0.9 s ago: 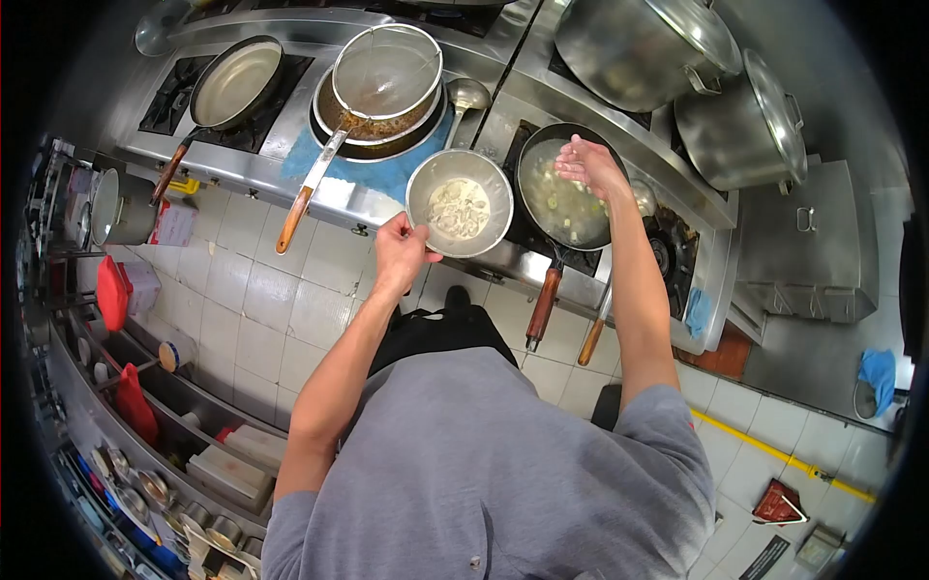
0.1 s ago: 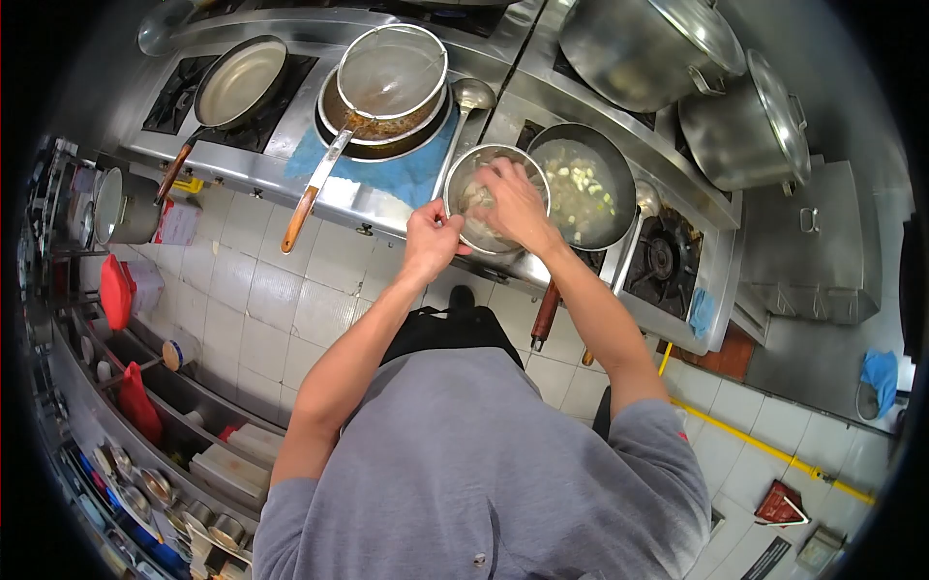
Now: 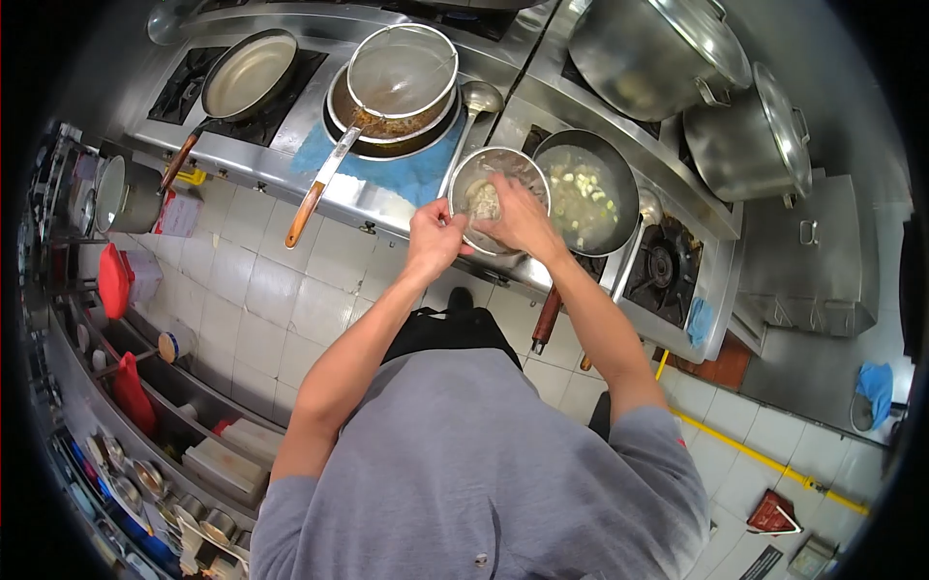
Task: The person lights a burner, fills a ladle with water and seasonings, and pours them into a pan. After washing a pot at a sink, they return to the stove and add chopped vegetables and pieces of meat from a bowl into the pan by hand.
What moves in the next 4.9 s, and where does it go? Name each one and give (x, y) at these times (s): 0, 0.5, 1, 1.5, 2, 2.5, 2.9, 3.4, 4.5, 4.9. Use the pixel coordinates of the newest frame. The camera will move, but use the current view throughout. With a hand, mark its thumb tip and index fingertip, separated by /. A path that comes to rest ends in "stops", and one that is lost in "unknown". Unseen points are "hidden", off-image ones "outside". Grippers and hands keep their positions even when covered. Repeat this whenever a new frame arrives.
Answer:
round steel mixing bowl: (498, 200) (497, 195) (505, 199) (513, 187) (494, 188) (492, 192) (498, 194) (498, 194) (502, 197) (514, 201)
clump of pale meat slices: (485, 202) (483, 203) (514, 193) (539, 160) (561, 162) (603, 167) (613, 183) hidden hidden hidden
clump of pale meat slices: hidden hidden hidden hidden hidden hidden hidden hidden (509, 202) (529, 192)
left hand: (461, 218)/(462, 223) (460, 214)/(460, 220) (471, 217)/(470, 223) (483, 205)/(480, 213) (463, 211)/(468, 211) (460, 214)/(463, 217) (464, 216)/(466, 219) (464, 215)/(466, 218) (466, 218)/(472, 218) (476, 220)/(481, 220)
right hand: (481, 214)/(492, 190) (482, 210)/(480, 188) (511, 206)/(511, 197) (538, 168)/(539, 162) (566, 157)/(559, 153) (599, 154)/(598, 155) (620, 176)/(618, 171) (612, 159)/(614, 153) (510, 211)/(506, 201) (532, 201)/(525, 191)

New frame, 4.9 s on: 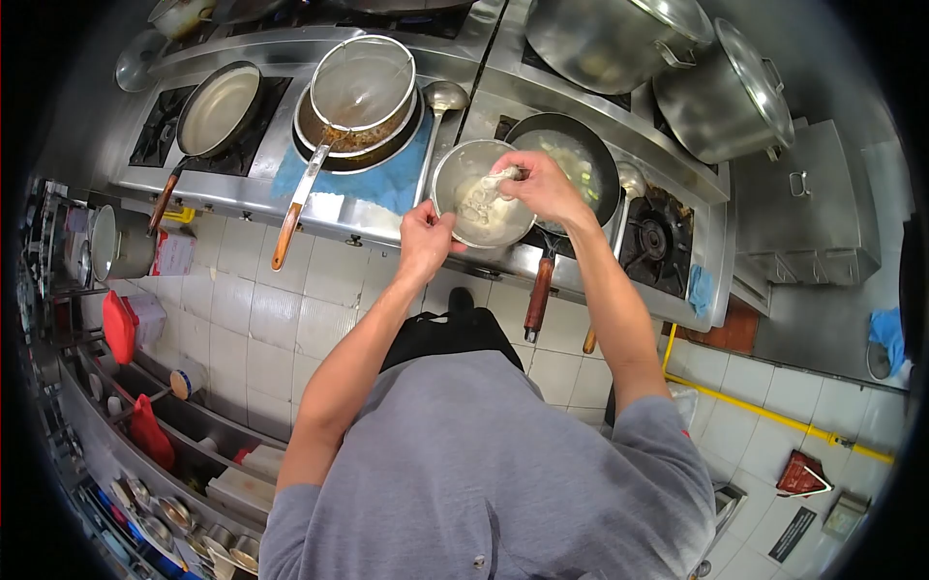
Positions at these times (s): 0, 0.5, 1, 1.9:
round steel mixing bowl: (485, 193) (502, 191) (507, 192) (467, 205)
clump of pale meat slices: (496, 181) (512, 177) (532, 171) (589, 177)
left hand: (450, 217)/(455, 217) (470, 214)/(470, 218) (471, 215)/(472, 220) (434, 230)/(437, 233)
right hand: (501, 189)/(493, 180) (515, 184)/(510, 176) (532, 179)/(526, 172) (589, 170)/(585, 167)

